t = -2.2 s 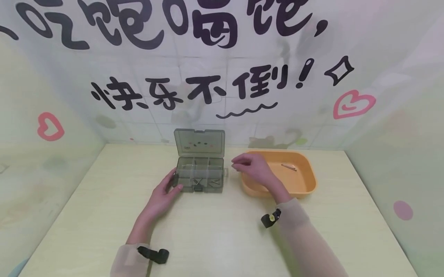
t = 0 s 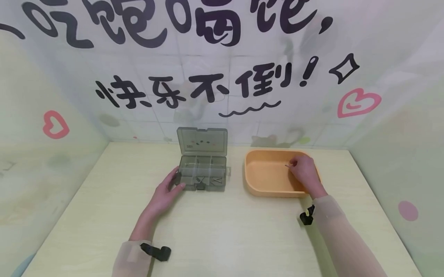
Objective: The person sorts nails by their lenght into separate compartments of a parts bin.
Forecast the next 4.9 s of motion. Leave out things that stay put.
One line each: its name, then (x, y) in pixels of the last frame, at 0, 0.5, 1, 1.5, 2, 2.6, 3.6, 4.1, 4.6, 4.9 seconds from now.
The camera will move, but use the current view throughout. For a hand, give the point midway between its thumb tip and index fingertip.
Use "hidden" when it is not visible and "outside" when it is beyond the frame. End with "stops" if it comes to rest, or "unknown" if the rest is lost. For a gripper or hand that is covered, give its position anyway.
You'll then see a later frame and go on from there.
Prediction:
long metal nail: (287, 165) (288, 166) (288, 166) (285, 166) (277, 156) (260, 153) (221, 157) (202, 162) (196, 165) (195, 165)
right hand: (285, 165) (284, 168) (283, 169) (279, 169) (271, 159) (255, 155) (216, 160) (199, 166) (194, 168) (195, 169)

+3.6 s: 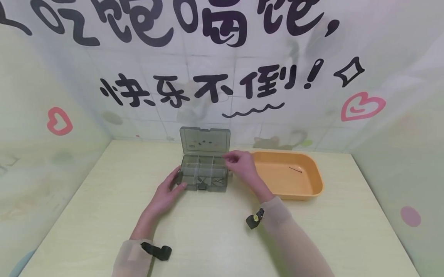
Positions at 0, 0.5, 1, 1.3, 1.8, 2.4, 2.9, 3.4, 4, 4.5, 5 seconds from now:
long metal nail: (223, 157) (205, 162) (199, 165) (198, 165) (194, 165) hidden hidden hidden hidden hidden hidden
right hand: (218, 160) (202, 166) (196, 168) (197, 168) (198, 167) (217, 162) (249, 159) (281, 162) (286, 166) (286, 168) (286, 170)

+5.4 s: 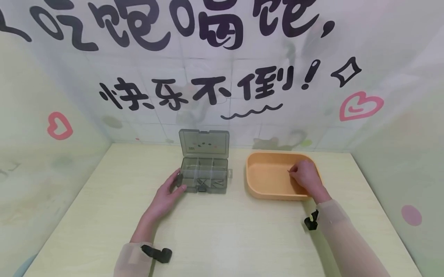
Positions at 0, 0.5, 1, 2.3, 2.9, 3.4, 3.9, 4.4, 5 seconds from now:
long metal nail: (291, 172) (290, 174) (286, 165) (260, 156) (228, 161) (209, 168) (199, 169) (197, 168) (193, 168)
right hand: (284, 173) (284, 177) (280, 168) (254, 158) (224, 163) (203, 171) (196, 172) stops

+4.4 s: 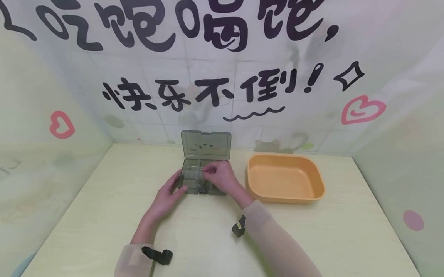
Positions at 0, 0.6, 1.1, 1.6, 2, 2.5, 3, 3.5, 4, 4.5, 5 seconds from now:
gray translucent parts bin with hinged lid: (205, 165) (205, 165) (205, 165) (205, 165) (205, 165) (205, 165) (205, 166) (205, 169) (204, 174) stops
right hand: (198, 173) (200, 171) (205, 172) (218, 165) (226, 154) (223, 147) (221, 148) (226, 147) (225, 154) (218, 167) (215, 176)

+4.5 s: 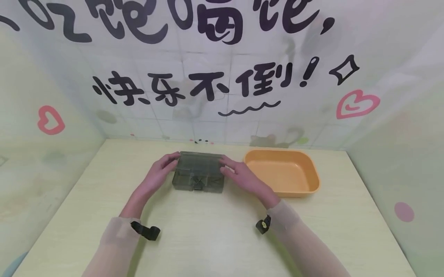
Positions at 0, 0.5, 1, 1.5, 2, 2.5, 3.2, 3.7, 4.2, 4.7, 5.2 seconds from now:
left hand: (173, 157) (177, 164) (180, 168) (181, 177) (184, 181) (186, 178) stops
right hand: (213, 163) (211, 172) (210, 175) (206, 179) (201, 183) (202, 179) (199, 181) (195, 181) (196, 180) (199, 176) (198, 175)

